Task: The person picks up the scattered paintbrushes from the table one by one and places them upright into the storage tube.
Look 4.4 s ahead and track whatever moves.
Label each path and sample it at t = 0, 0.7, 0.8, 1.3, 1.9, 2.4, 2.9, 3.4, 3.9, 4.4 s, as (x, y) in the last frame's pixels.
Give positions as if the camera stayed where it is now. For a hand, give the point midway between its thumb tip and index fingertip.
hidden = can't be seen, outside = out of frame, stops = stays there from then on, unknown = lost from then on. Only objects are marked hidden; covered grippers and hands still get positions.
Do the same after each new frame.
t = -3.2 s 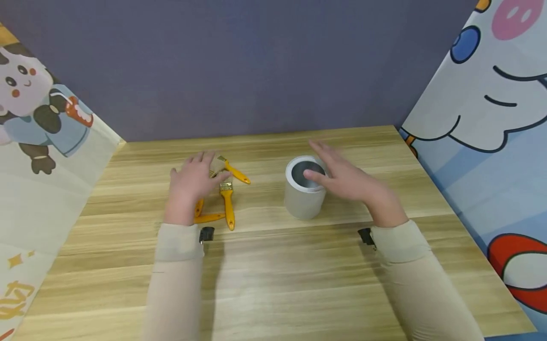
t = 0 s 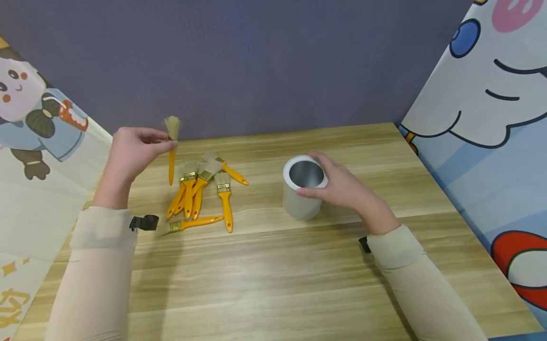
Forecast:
yellow-handled paintbrush: (173, 150) (266, 126) (280, 129) (313, 166) (315, 170) (317, 175) (315, 180) stops
left hand: (175, 140) (269, 120) (284, 122) (319, 162) (319, 176) (318, 170) (266, 152) (196, 172) (175, 227) (169, 232)

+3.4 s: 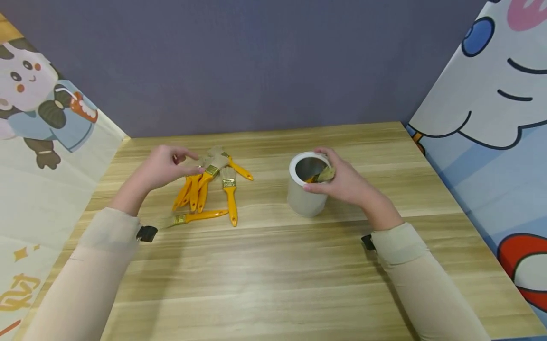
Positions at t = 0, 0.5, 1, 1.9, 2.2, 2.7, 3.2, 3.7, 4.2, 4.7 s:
yellow-handled paintbrush: (192, 218) (192, 218) (191, 218) (186, 214) (175, 203) (187, 160) (272, 123) (312, 135) (311, 158) (317, 164)
left hand: (202, 166) (181, 220) (175, 225) (170, 216) (161, 201) (178, 156) (270, 113) (319, 126) (318, 154) (322, 161)

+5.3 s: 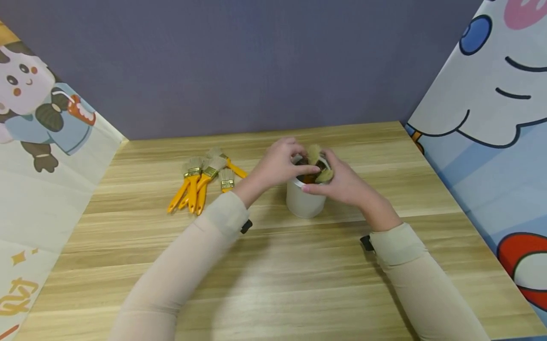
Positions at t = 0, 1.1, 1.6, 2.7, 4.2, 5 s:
yellow-handled paintbrush: (312, 166) (317, 167) (319, 164) (324, 169) stops
left hand: (317, 167) (316, 171) (324, 158) (315, 174) (328, 168) (299, 158)

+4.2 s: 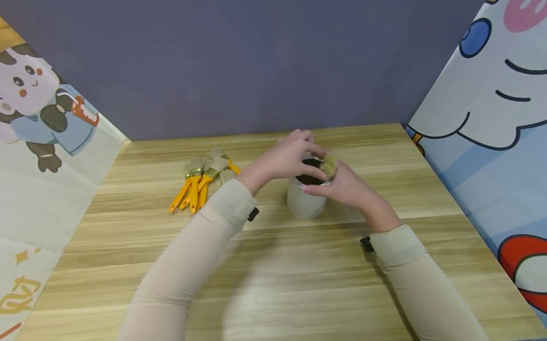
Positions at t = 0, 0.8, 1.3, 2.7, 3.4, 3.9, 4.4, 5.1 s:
yellow-handled paintbrush: (195, 183) (195, 183) (195, 183) (191, 181) (191, 179) (188, 141) (256, 120) (305, 122)
left hand: (329, 169) (300, 159) (221, 160) (194, 173) (195, 171) (185, 125) (255, 105) (312, 109)

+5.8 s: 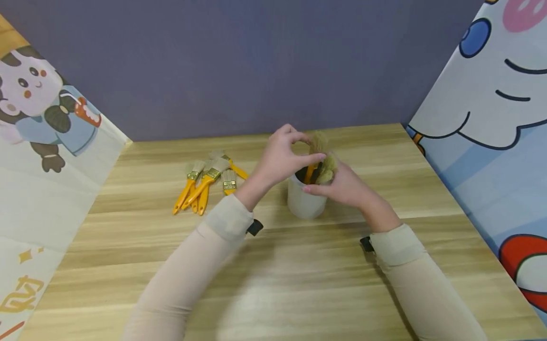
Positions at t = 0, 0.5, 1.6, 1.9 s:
left hand: (323, 150) (319, 159) (301, 149) (256, 133)

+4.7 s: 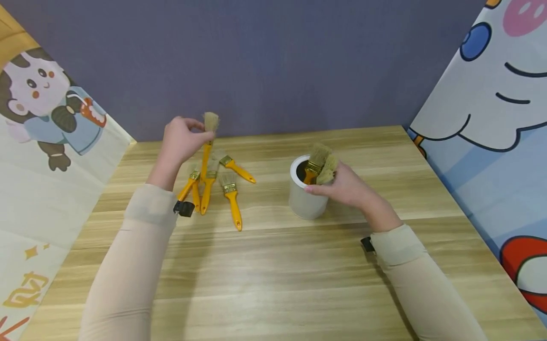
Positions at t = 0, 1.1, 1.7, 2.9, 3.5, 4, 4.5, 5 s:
yellow-handled paintbrush: (208, 147) (304, 148) (305, 166) (316, 168) stops
left hand: (212, 130) (307, 133) (306, 159) (317, 167) (315, 166) (243, 130) (198, 150) (196, 169)

